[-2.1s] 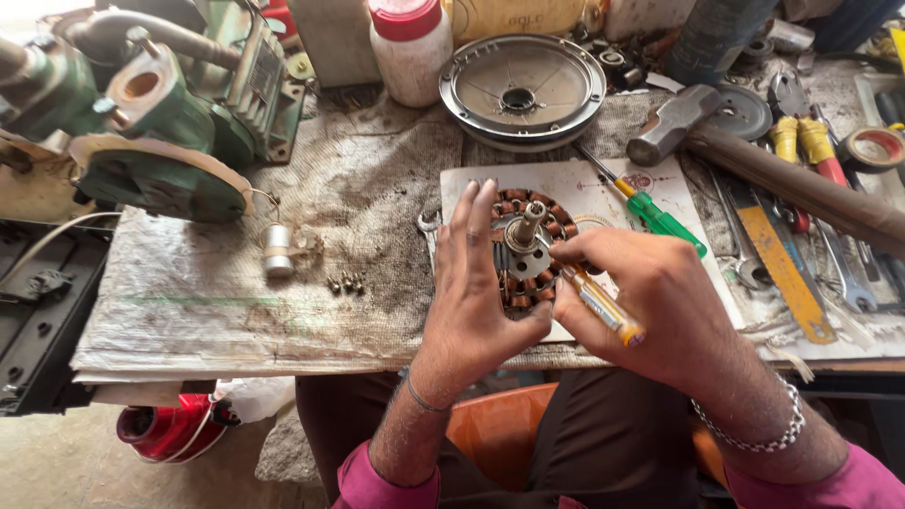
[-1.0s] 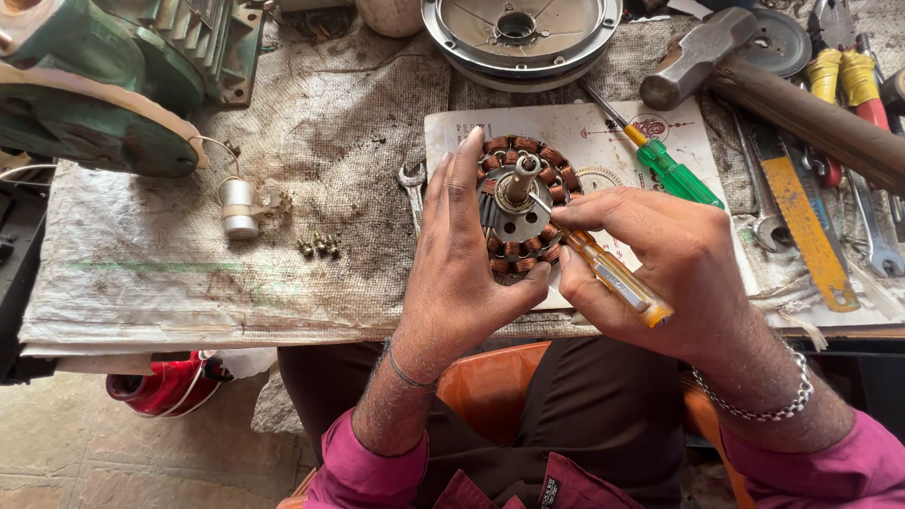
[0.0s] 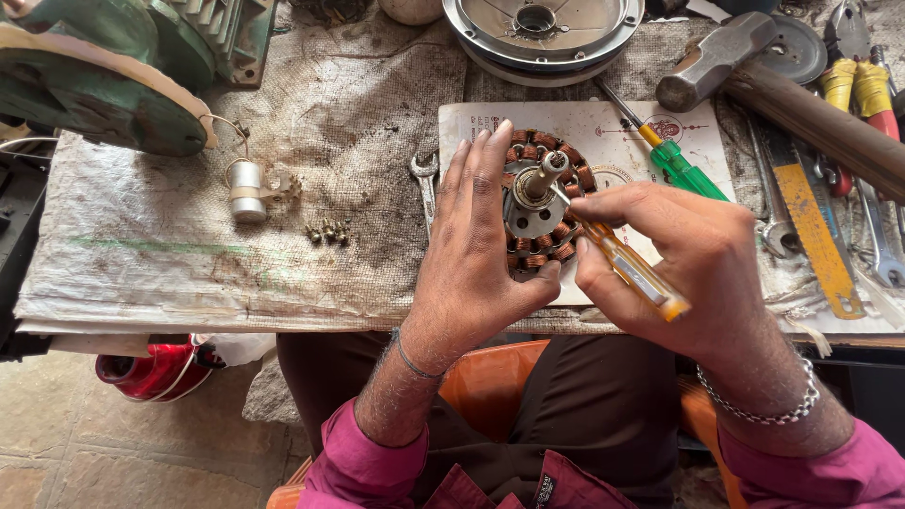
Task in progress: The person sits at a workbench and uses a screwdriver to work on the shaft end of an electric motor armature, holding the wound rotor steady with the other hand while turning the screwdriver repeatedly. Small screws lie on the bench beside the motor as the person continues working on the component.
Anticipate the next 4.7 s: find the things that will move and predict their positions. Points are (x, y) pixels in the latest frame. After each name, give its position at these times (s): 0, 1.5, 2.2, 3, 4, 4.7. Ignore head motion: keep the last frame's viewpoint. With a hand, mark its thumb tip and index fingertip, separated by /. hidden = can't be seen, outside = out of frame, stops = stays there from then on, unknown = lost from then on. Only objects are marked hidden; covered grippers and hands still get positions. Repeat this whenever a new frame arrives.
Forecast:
left hand: (558, 263)/(499, 125) (564, 270)/(491, 122) (564, 262)/(470, 119) (565, 267)/(490, 119) (556, 270)/(492, 129) (550, 272)/(497, 130)

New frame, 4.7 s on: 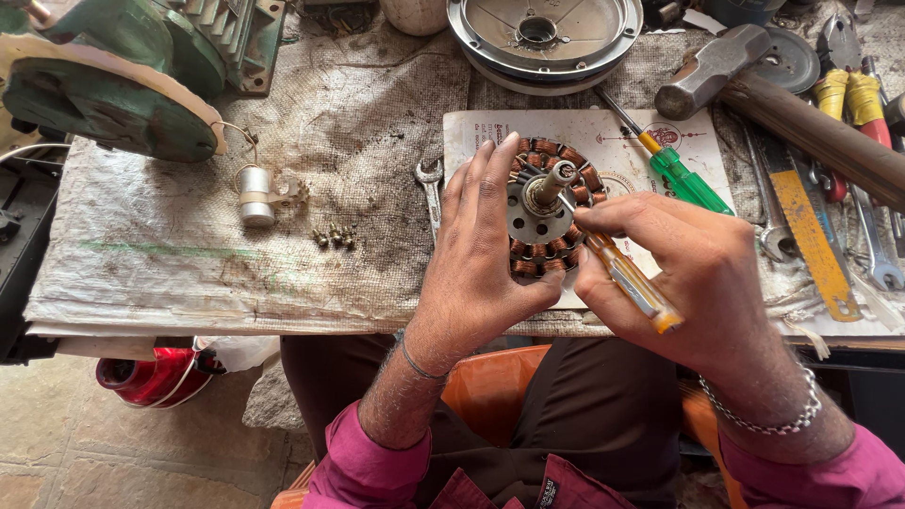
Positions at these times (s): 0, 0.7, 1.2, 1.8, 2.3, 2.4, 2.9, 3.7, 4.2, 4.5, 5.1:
left hand: (559, 274)/(509, 138) (561, 272)/(509, 137) (556, 274)/(507, 137) (569, 276)/(493, 133) (572, 271)/(480, 124) (570, 268)/(480, 127) (564, 272)/(495, 128) (559, 279)/(507, 134) (569, 258)/(514, 135) (543, 235)/(517, 145) (531, 231)/(513, 158)
right hand: (584, 260)/(586, 214) (591, 255)/(589, 212) (590, 259)/(587, 217) (587, 253)/(585, 213) (587, 259)/(585, 216) (582, 254)/(580, 211) (583, 255)/(584, 212) (589, 239)/(593, 202) (591, 259)/(594, 216) (591, 253)/(594, 216) (595, 242)/(599, 203)

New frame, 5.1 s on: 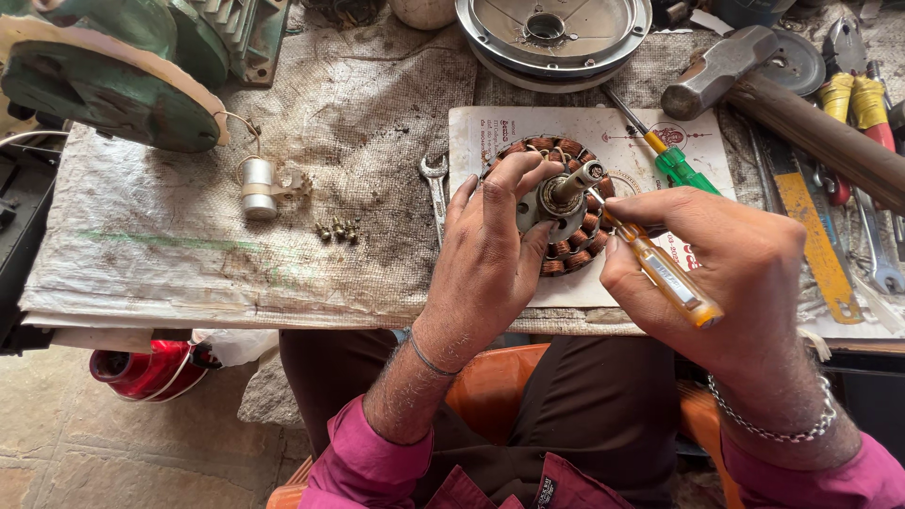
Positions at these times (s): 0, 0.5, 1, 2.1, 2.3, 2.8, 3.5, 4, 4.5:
yellow-handled tester screwdriver: (658, 263) (651, 258) (662, 253) (690, 206) (698, 188) (705, 179) (728, 150) (690, 196) (684, 211)
left hand: (544, 228)/(530, 155) (547, 234)/(541, 154) (593, 280)/(522, 135) (545, 229)/(539, 142) (553, 235)/(549, 144) (557, 249)/(559, 147) (562, 250)/(560, 148) (549, 235)/(545, 140) (546, 229)/(532, 141)
right hand: (613, 240)/(618, 201) (604, 233)/(609, 194) (620, 234)/(627, 193) (641, 205)/(671, 152) (651, 203)/(698, 150) (661, 205)/(691, 158) (685, 174)/(714, 129) (637, 201)/(666, 173) (625, 210)/(650, 185)

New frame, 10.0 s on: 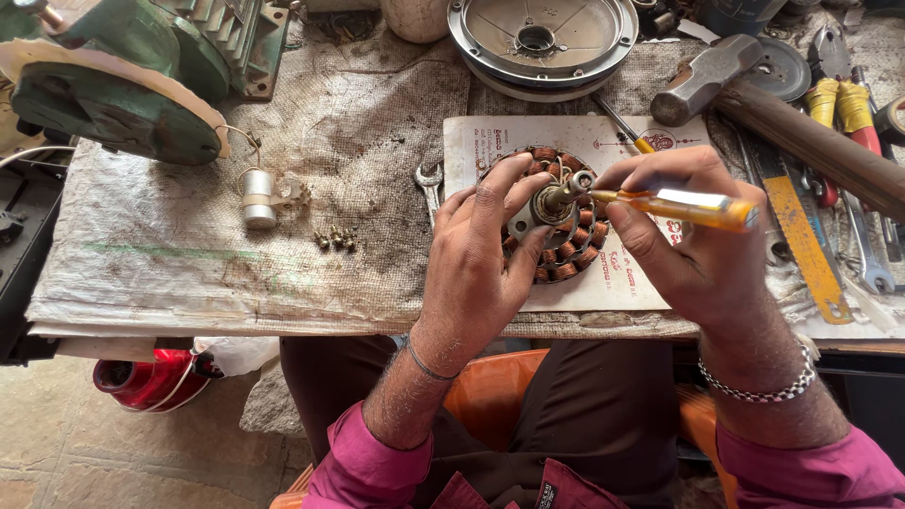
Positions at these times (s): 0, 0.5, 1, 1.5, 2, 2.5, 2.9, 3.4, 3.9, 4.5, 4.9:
yellow-handled tester screwdriver: (670, 205) (678, 212) (668, 213) (662, 216) (666, 216) (667, 212) (672, 209) (656, 251) (660, 220) (661, 201) (671, 186)
left hand: (540, 234)/(532, 166) (539, 232)/(527, 167) (539, 228)/(517, 153) (540, 236)/(511, 159) (539, 235)/(512, 160) (535, 233)/(523, 164) (537, 234)/(521, 166) (531, 233)/(522, 159) (540, 229)/(523, 164) (539, 227)/(521, 168) (535, 223)/(518, 171)
right hand: (620, 208)/(641, 188) (624, 210)/(638, 191) (616, 217)/(631, 192) (617, 223)/(626, 197) (615, 221)/(627, 196) (617, 214)/(632, 188) (622, 214)/(634, 191) (592, 230)/(590, 202) (584, 228)/(582, 200) (591, 217)/(595, 195) (595, 207)/(601, 188)

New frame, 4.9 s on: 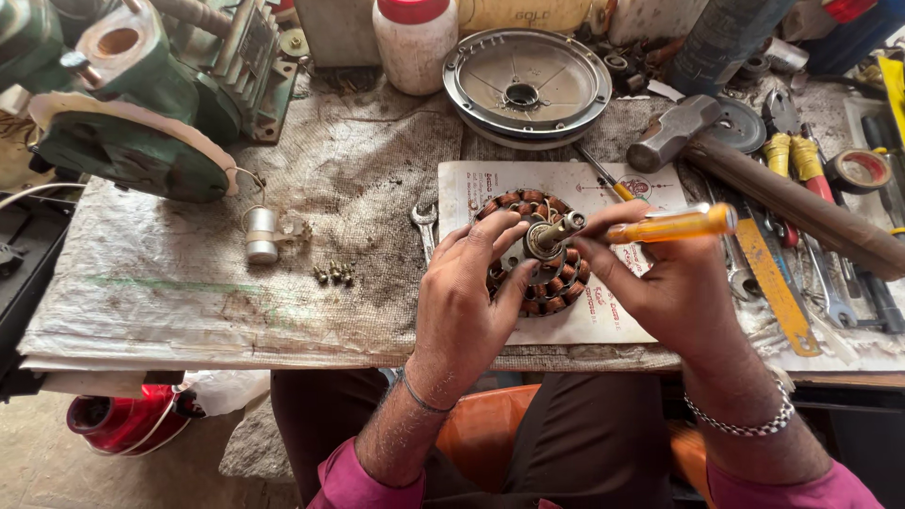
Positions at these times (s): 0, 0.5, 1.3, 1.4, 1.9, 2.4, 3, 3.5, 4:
yellow-handled tester screwdriver: (652, 229) (654, 229) (656, 241) (659, 242) (653, 251) (653, 252) (648, 253) (645, 256) (642, 260)
right hand: (584, 247)/(588, 230) (585, 254)/(584, 238) (585, 254)/(588, 238) (586, 248)/(596, 232) (579, 262)/(577, 244) (579, 258)/(580, 240) (577, 261)/(578, 243) stops

